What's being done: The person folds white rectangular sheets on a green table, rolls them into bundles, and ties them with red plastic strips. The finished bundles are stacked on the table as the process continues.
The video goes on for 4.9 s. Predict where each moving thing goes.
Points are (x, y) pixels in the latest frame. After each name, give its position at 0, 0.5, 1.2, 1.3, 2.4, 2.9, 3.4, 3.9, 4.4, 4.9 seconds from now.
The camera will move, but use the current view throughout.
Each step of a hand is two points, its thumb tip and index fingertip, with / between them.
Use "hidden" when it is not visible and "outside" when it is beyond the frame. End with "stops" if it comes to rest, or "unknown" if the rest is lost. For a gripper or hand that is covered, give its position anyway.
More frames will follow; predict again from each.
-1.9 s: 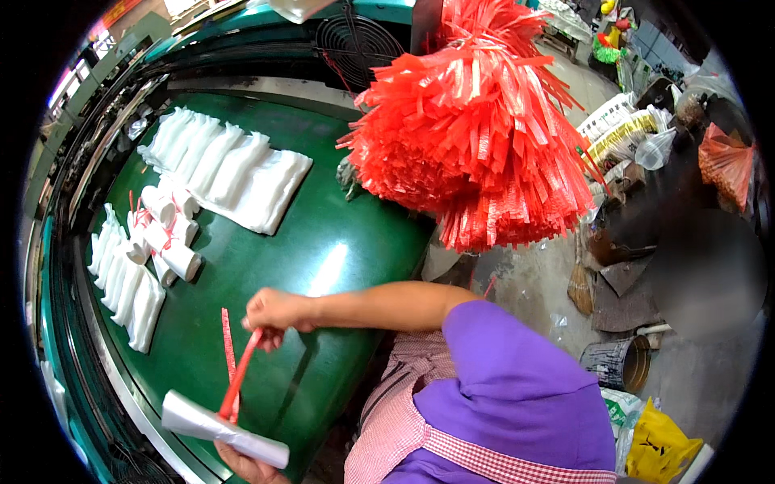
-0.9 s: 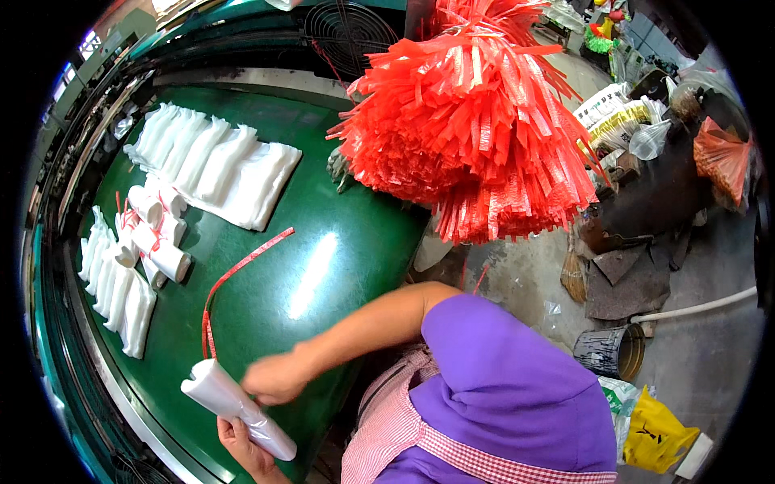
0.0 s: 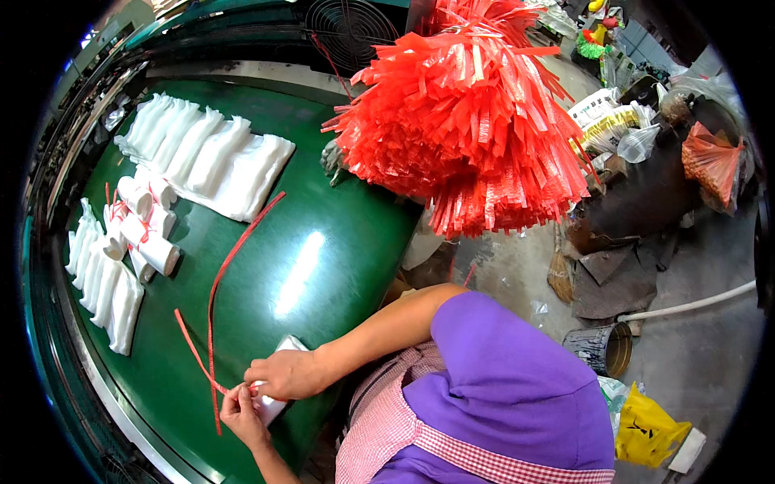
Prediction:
white plastic bag bundle: (277, 380) (280, 381) (136, 272) (140, 215) stops
red plastic strip: (213, 380) (267, 385) (133, 280) (116, 248) hidden hidden hidden hidden hidden hidden
white plastic bag bundle: hidden hidden hidden hidden (165, 312) (234, 334) (234, 357) (234, 355) (235, 358) (287, 390)
left hand: (244, 388)/(248, 388) (293, 401)/(287, 404) (201, 392)/(189, 387) (200, 392)/(188, 387) (241, 360)/(207, 357) (271, 422)/(254, 405) (253, 382)/(251, 374) (286, 397)/(282, 379) (276, 391)/(264, 377) (308, 428)/(304, 416)
right hand: (271, 400)/(269, 391) (269, 395)/(267, 397) (161, 284)/(130, 262) (158, 248)/(131, 233) (102, 265)/(82, 247) (369, 344)/(307, 331) (309, 356)/(298, 357) (276, 356)/(250, 345) (294, 385)/(260, 368) (294, 370)/(268, 359)

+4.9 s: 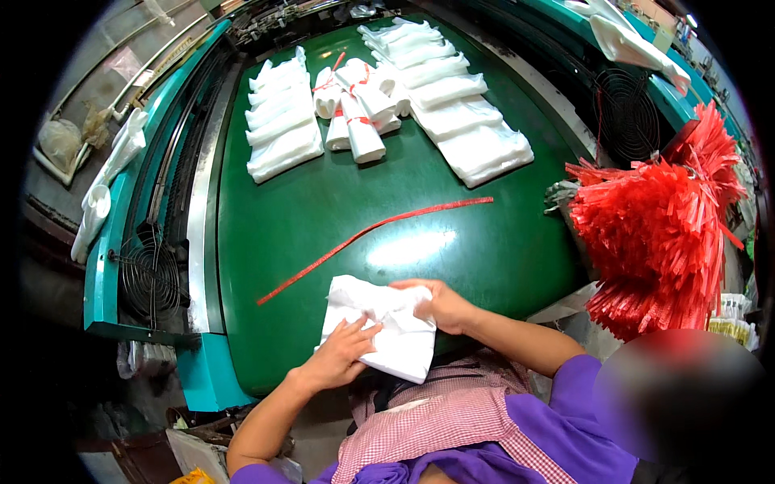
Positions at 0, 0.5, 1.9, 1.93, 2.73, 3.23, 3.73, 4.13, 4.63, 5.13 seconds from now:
red plastic strip: (369, 227) (369, 227) (329, 290) (333, 288) (384, 314) (361, 299) (399, 153) (422, 78) stops
white plastic bag bundle: (381, 324) (378, 307) (369, 317) (372, 318) (384, 308) (382, 307) (369, 81) (423, 91) stops
white plastic bag bundle: (487, 154) (487, 154) (487, 154) (487, 154) (487, 154) (487, 154) (487, 154) (482, 157) (440, 239) (421, 215)
left hand: (363, 364)/(371, 353) (366, 325)/(374, 311) (372, 314)/(376, 299) (377, 318)/(382, 301) (387, 327)/(381, 326) (338, 274)/(332, 274) (310, 261)/(305, 252) (312, 261)/(307, 253) (405, 300)/(407, 274) (388, 322)/(382, 293)
right hand: (406, 315)/(390, 290) (425, 312)/(398, 306) (418, 347)/(418, 343) (413, 342)/(412, 343) (387, 306)/(377, 306) (398, 334)/(386, 311) (366, 131)/(362, 95) (476, 162)/(480, 153) (433, 301)/(429, 264) (442, 269)/(440, 267)

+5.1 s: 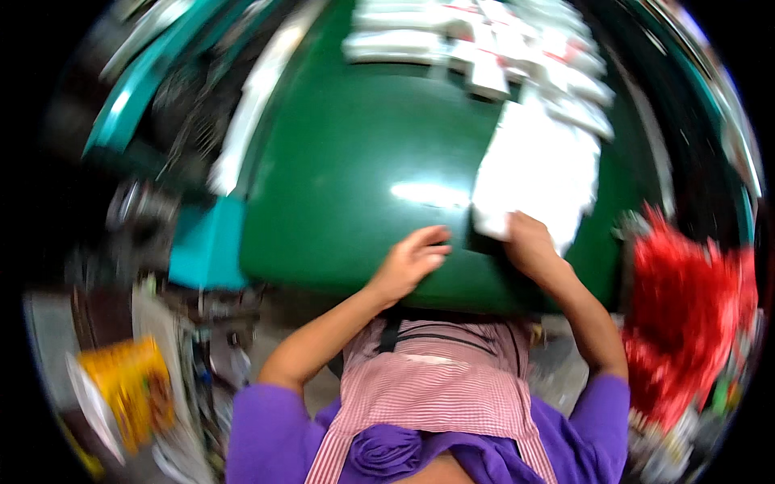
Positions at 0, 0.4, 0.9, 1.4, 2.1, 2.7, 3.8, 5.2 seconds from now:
white plastic bag bundle: (521, 175) (492, 143) (399, 206) (402, 189) (407, 183) (429, 238) (446, 239) (449, 251)
left hand: (442, 260)/(444, 229) (466, 189)/(462, 174) (373, 265)/(383, 244) (428, 226)/(421, 220) (426, 205)/(420, 199) (398, 254)/(405, 249) (393, 226)/(395, 214) (427, 246)/(435, 230)
right hand: (507, 235)/(506, 232) (588, 122)/(576, 93) (485, 304)/(468, 263) (460, 218)/(455, 213) (437, 232)/(433, 193) (474, 225)/(460, 205) (448, 222)/(452, 216) (447, 235)/(434, 235)

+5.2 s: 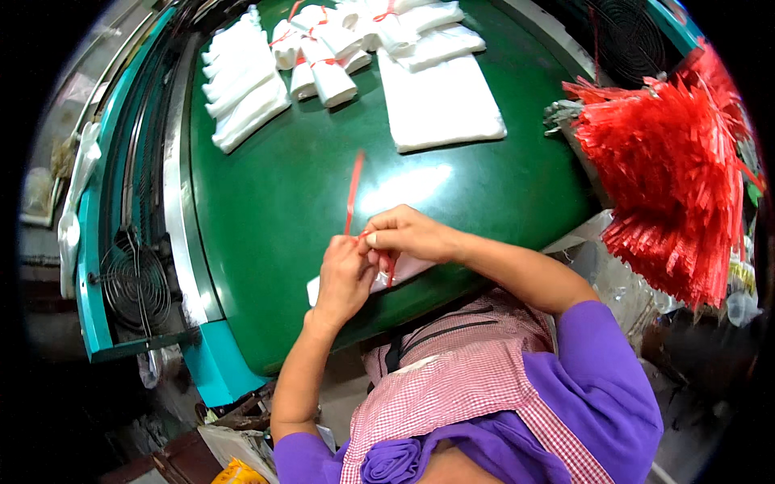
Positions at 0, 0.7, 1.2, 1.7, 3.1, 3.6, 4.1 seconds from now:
white plastic bag bundle: (375, 273) (370, 258) (361, 279) (266, 35) hidden hidden hidden
red plastic strip: (361, 236) (332, 252) (330, 258) (259, 41) hidden hidden hidden
white plastic bag bundle: (442, 103) (442, 103) (442, 103) (442, 103) (348, 235) (340, 225) (337, 226)
left hand: (370, 270)/(367, 252) (346, 267)/(344, 270) (304, 239)/(299, 239) (282, 236)/(266, 225) (333, 333)/(336, 318) (353, 272)/(350, 263) (354, 269)/(353, 260)
right hand: (369, 258)/(361, 263) (347, 248)/(347, 256) (376, 296)/(364, 282) (314, 124)/(290, 77) (452, 297)/(424, 284) (366, 261)/(371, 254) (368, 254)/(350, 223)

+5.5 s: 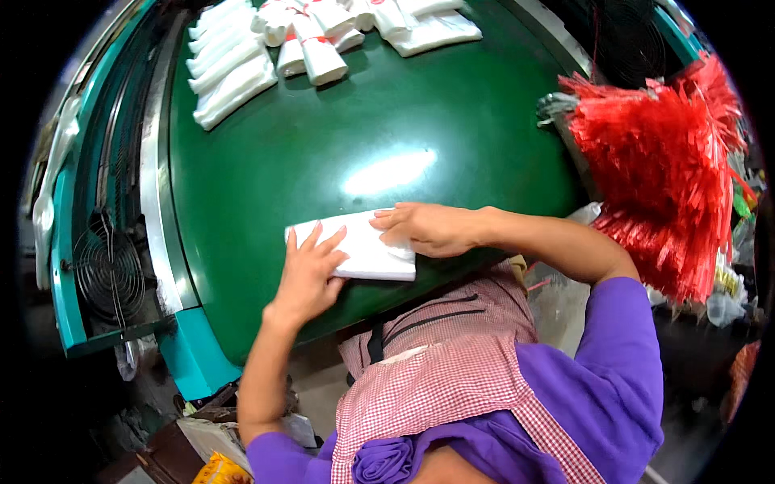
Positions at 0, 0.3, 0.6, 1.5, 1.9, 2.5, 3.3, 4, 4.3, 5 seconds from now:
white plastic bag bundle: (354, 246) (366, 259) (356, 242) (353, 289) (379, 294) (324, 264) (374, 257) (371, 239) (362, 262) (278, 31)
red plastic strip: hidden hidden hidden hidden (450, 184) (348, 168) (338, 215) (355, 262) (341, 259) (250, 11)
red plastic strip: hidden hidden hidden hidden (481, 154) (426, 160) stops
left hand: (335, 278)/(343, 260) (351, 309)/(353, 283) (313, 251)/(309, 241) (342, 296)/(337, 276) (355, 301)/(361, 277) (308, 271)/(311, 249) (358, 251)/(360, 223) (372, 268)/(365, 267) (299, 223)/(298, 229) (246, 204)/(241, 201)
right hand: (403, 243)/(384, 241) (401, 291)/(390, 252) (367, 221)/(372, 211) (563, 123)/(555, 118) (394, 316)/(390, 320) (421, 158)/(404, 153) (368, 226)/(363, 241) (361, 243)/(345, 239) (376, 285)/(376, 273) (255, 53)/(253, 31)

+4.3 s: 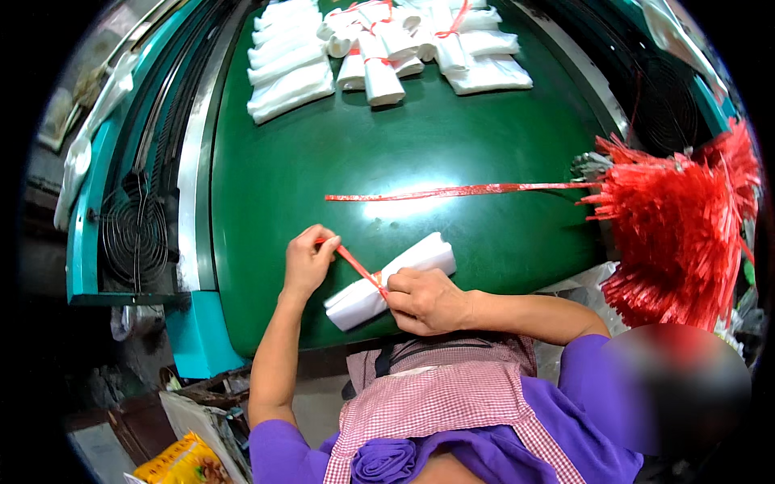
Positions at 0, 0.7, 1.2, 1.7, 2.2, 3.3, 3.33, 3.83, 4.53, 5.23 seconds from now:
white plastic bag bundle: (390, 282) (330, 48) hidden hidden hidden hidden hidden hidden hidden hidden
red plastic strip: (369, 276) (324, 18) hidden hidden hidden hidden hidden hidden hidden hidden
white plastic bag bundle: (291, 93) (291, 93) (292, 76) (320, 71) (386, 220) (373, 203) (374, 201) (374, 212) (392, 269) (414, 276)
left hand: (335, 234)/(332, 239) (284, 204)/(280, 200) (286, 199)/(276, 191) (355, 209)/(287, 169) (360, 340)/(370, 311) (390, 233)/(381, 221) (388, 226)/(379, 209) (380, 259)/(381, 244) (384, 288)/(389, 278) (407, 292)/(400, 264)
right hand: (399, 306)/(401, 295) (321, 61)/(322, 38) (315, 75)/(322, 68) (368, 53)/(346, 36) (481, 316)/(445, 281) (405, 264)/(398, 223) (403, 266)/(397, 225) (455, 230)/(423, 235) (455, 278)/(432, 255) (481, 220)/(487, 187)

